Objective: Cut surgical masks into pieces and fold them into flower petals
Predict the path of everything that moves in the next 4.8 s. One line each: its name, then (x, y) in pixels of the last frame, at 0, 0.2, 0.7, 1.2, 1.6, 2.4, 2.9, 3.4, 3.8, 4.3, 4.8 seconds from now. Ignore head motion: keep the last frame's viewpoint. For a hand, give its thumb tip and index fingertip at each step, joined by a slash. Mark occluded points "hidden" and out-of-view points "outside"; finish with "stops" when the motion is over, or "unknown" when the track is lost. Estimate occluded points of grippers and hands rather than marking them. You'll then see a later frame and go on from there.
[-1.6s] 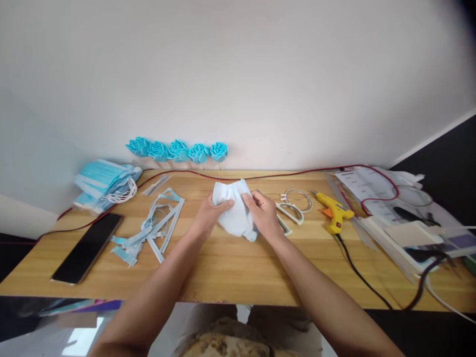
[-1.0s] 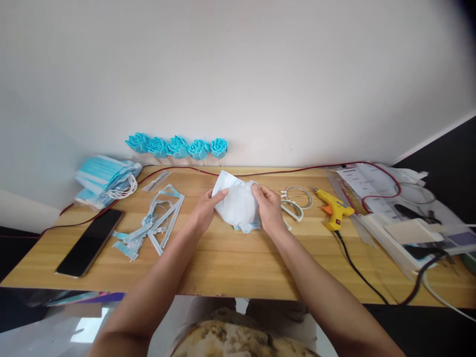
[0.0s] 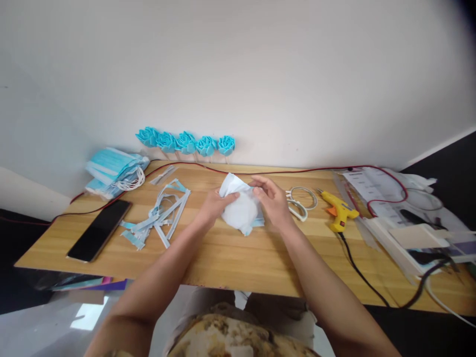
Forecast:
pale blue-white trimmed mask sheet: (239, 204) (251, 210) (242, 191) (247, 192) (251, 186) (244, 186) (248, 185) (251, 186) (251, 179) (254, 181) (254, 185)
left hand: (242, 194)/(237, 195) (252, 207)/(247, 206) (229, 182)/(223, 184) (231, 184)/(226, 184) (235, 185)/(236, 178) (219, 180)/(215, 190) (219, 178)/(222, 178) (233, 186)/(231, 178) (233, 185)/(232, 177) (235, 187)/(233, 179) (241, 191)/(238, 185)
right hand: (253, 189)/(252, 178) (260, 185)/(259, 187) (269, 179)/(260, 175) (271, 178)/(272, 166) (277, 176)/(279, 164) (269, 180)/(277, 197) (277, 177)/(282, 194) (280, 177)/(284, 194) (265, 183)/(260, 177) (260, 183)/(263, 174) (259, 185)/(260, 177)

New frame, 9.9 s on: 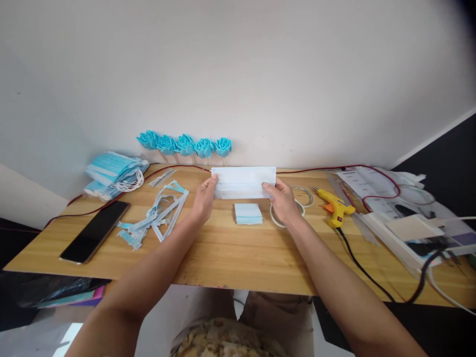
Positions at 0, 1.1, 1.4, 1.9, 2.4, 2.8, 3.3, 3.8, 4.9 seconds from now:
left hand: (217, 174)/(224, 178) (234, 187)/(232, 183) (230, 182)/(231, 184) (227, 180)/(230, 184) (227, 180)/(230, 183) (226, 180)/(228, 180) (231, 185)/(230, 178) (228, 182)/(230, 178) (225, 179)/(230, 183)

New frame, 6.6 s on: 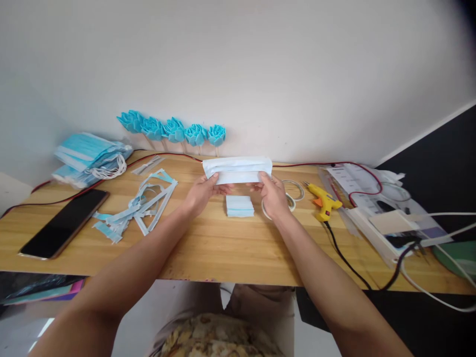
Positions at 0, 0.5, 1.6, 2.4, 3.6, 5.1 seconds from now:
pale blue-white trimmed mask sheet: (237, 170) (243, 168) (244, 178) (247, 182) (247, 173) (262, 173)
left hand: (222, 173)/(226, 178) (220, 170)/(223, 174) (229, 182)/(231, 181) (238, 187)/(236, 192) (228, 180)/(229, 176) (229, 178)/(234, 189)
right hand: (259, 171)/(254, 174) (264, 169)/(260, 172) (257, 176)/(254, 174) (245, 183)/(245, 183) (253, 178)/(252, 173) (249, 182)/(250, 171)

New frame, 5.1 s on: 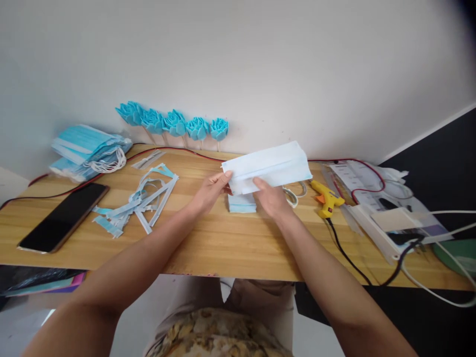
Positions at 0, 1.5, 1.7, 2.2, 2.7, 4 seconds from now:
pale blue-white trimmed mask sheet: (266, 168) (241, 166) (245, 172) (234, 167) (226, 182) (238, 172)
left hand: (233, 173)/(237, 184) (217, 162)/(219, 159) (222, 166)/(224, 159) (203, 149)/(213, 147) (228, 173)/(228, 170) (217, 160)/(214, 164)
right hand: (254, 177)/(254, 166) (278, 159)/(266, 164) (268, 164)/(265, 170) (255, 171)/(254, 168) (265, 168)/(246, 175) (278, 159)/(260, 166)

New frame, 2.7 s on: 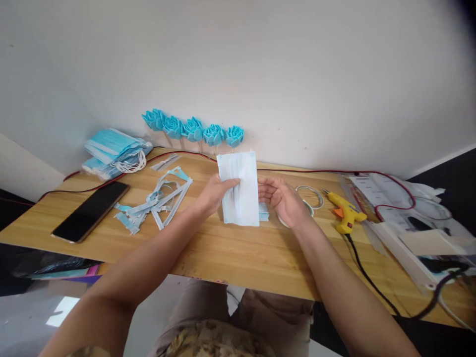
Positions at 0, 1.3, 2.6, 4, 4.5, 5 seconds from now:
pale blue-white trimmed mask sheet: (239, 188) (252, 179) (261, 174) (249, 181) stops
left hand: (242, 180)/(242, 177) (232, 167)/(229, 170) (234, 170)/(250, 167) (235, 168)/(230, 172) (226, 161)/(224, 178) (235, 172)/(235, 171)
right hand: (281, 177)/(260, 182) (294, 169)/(274, 175) unknown

